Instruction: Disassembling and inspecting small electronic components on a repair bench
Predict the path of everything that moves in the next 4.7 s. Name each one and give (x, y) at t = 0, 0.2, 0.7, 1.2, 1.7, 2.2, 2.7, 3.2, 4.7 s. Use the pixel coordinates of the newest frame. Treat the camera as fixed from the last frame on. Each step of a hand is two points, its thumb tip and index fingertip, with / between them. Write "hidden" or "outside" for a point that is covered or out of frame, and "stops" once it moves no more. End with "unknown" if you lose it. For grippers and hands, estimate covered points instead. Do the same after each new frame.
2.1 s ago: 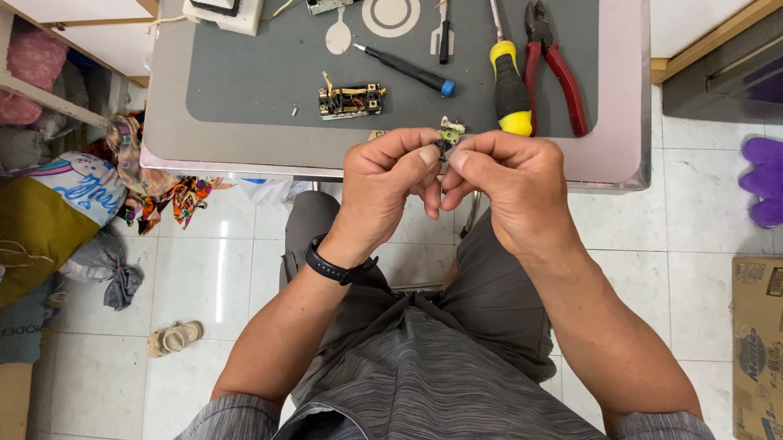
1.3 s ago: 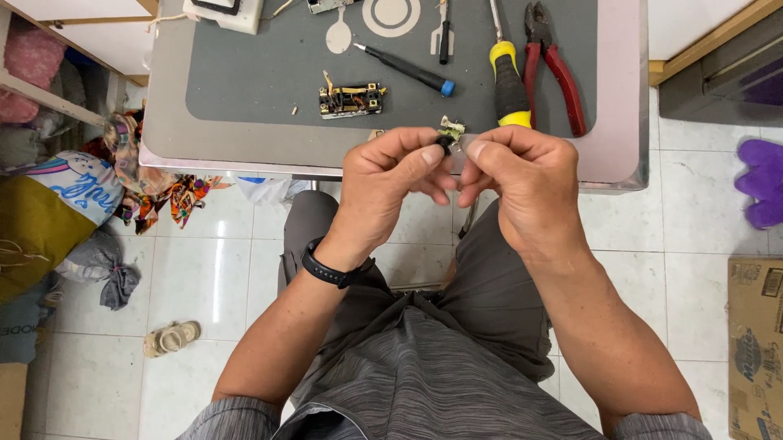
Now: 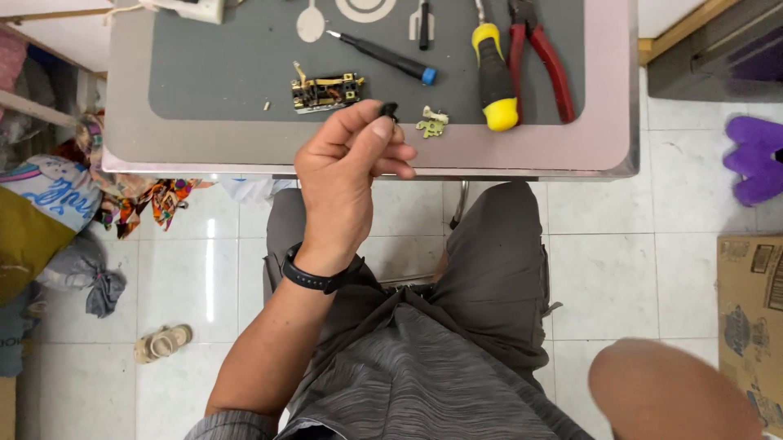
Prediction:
small black plastic switch lever: (388, 111) (394, 126) (410, 143) (404, 143) (403, 138) (399, 133) (404, 133) (424, 155) (410, 162)
left hand: (383, 127)/(384, 111) (387, 142)/(384, 118) (406, 164)/(401, 129) (401, 163)/(397, 131) (406, 168)/(406, 142) (413, 176)/(404, 140) (401, 166)/(406, 137) (420, 181)/(418, 135) (395, 173)/(411, 141)
right hand: (693, 368)/(704, 352) (555, 233)/(569, 202) (426, 157)/(424, 139) (433, 152)/(434, 149) (425, 154)/(423, 160) (426, 163)/(424, 159) (445, 163)/(441, 160) (445, 158)/(445, 154) (427, 161)/(424, 169)

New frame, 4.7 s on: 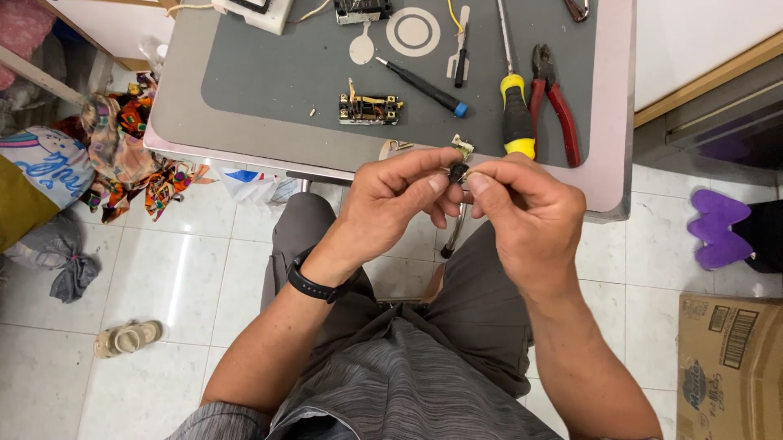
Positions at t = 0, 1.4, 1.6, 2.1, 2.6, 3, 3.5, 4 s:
small black plastic switch lever: (458, 174) (452, 198) (455, 196) (456, 197) (467, 180) (467, 179) (467, 190) (474, 202)
left hand: (441, 181)/(459, 156) (444, 178)/(460, 175) (446, 179)/(454, 182) (449, 183)/(458, 190) (452, 186)/(466, 158) (461, 192)/(465, 175) (466, 197)/(473, 187) (476, 207)/(468, 201)
right hand: (474, 174)/(470, 181) (466, 190)/(455, 199) (468, 191)/(458, 195) (472, 199)/(465, 201) (472, 185)/(475, 179) (478, 183)/(473, 173) (471, 217)/(470, 174) (475, 218)/(489, 180)

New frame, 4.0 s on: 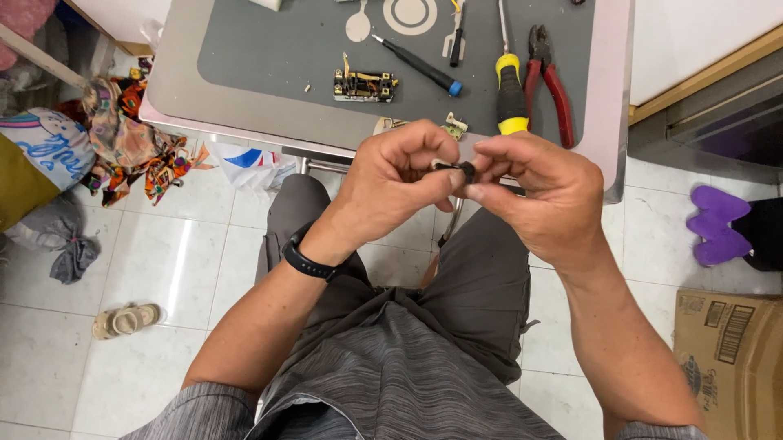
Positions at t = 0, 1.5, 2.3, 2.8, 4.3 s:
small black plastic switch lever: (461, 171) (443, 157) (440, 160) (413, 202) (425, 127)
left hand: (463, 175)/(455, 169) (432, 163)/(443, 158) (435, 167)/(443, 162) (408, 207)/(415, 199) (419, 130)/(420, 117)
right hand: (463, 189)/(477, 150) (448, 161)/(453, 163) (445, 164)/(454, 168) (413, 208)/(421, 199) (450, 144)/(465, 126)

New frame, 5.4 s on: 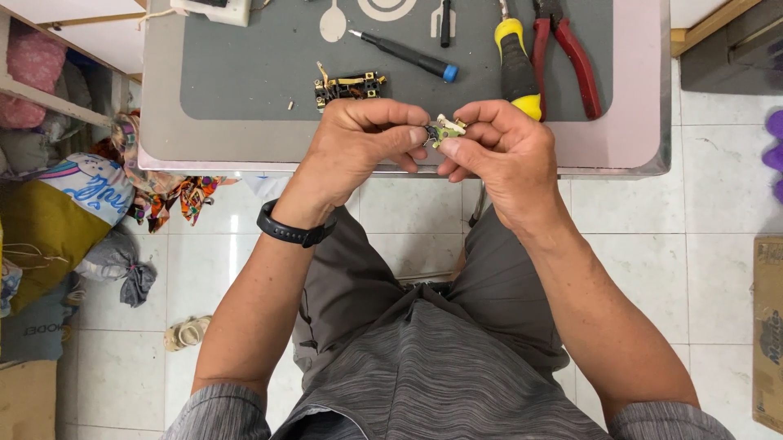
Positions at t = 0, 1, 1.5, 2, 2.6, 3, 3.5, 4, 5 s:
small brass-green metal bracket with white lever: (448, 131) (452, 133) (454, 127) (458, 131) (458, 134) (465, 125) (475, 119) (467, 117) (455, 126)
left hand: (422, 137)/(428, 118) (428, 135)/(434, 118) (412, 125)/(418, 114) (423, 131)/(429, 119) (427, 135)/(436, 117) (416, 137)/(435, 120) (407, 126)/(422, 112) (411, 124)/(428, 113) (417, 110)/(427, 108)
right hand: (447, 145)/(459, 115) (451, 147)/(461, 116) (457, 142)/(466, 112) (456, 148)/(468, 113) (455, 152)/(467, 119) (465, 141)/(477, 111) (475, 133)/(487, 103) (468, 132)/(480, 96) (455, 145)/(466, 108)

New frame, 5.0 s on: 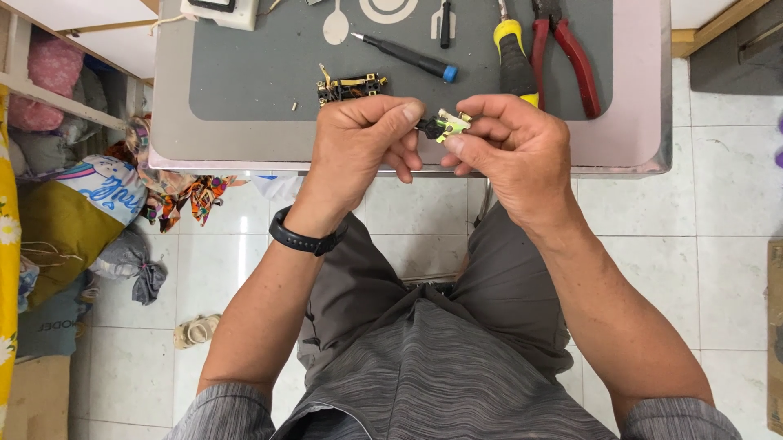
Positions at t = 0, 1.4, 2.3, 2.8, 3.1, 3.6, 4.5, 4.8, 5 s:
small black plastic switch lever: (431, 126) (436, 132) (445, 125) (449, 130) (449, 137) (458, 132) (463, 129) stops
small brass-green metal bracket with white lever: (451, 125) (452, 135) (460, 131) (463, 137) (463, 146) (472, 139) (481, 134) stops
left hand: (415, 109)/(425, 108) (427, 123)/(431, 115) (441, 151)/(438, 110) (444, 160)/(441, 114) (448, 161)/(445, 119) (447, 163)/(453, 128) (451, 156)/(444, 117) (455, 157)/(450, 122) (446, 150)/(453, 117)
right hand: (452, 143)/(463, 107) (463, 132)/(455, 109) (474, 128)/(467, 106) (477, 133)/(464, 115) (478, 142)/(464, 124) (485, 141)/(479, 117) (489, 139)/(485, 117) stops

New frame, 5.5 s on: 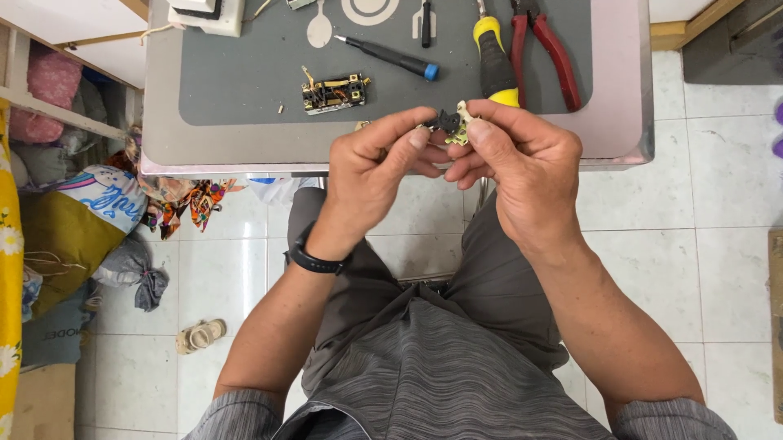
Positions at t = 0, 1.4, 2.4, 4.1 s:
left hand: (420, 137)/(434, 115) (427, 125)/(437, 115) (429, 135)/(437, 96) (467, 134)/(457, 108)
right hand: (473, 125)/(463, 108) (465, 136)/(457, 112) (469, 132)/(460, 112) (746, 308)/(676, 289)

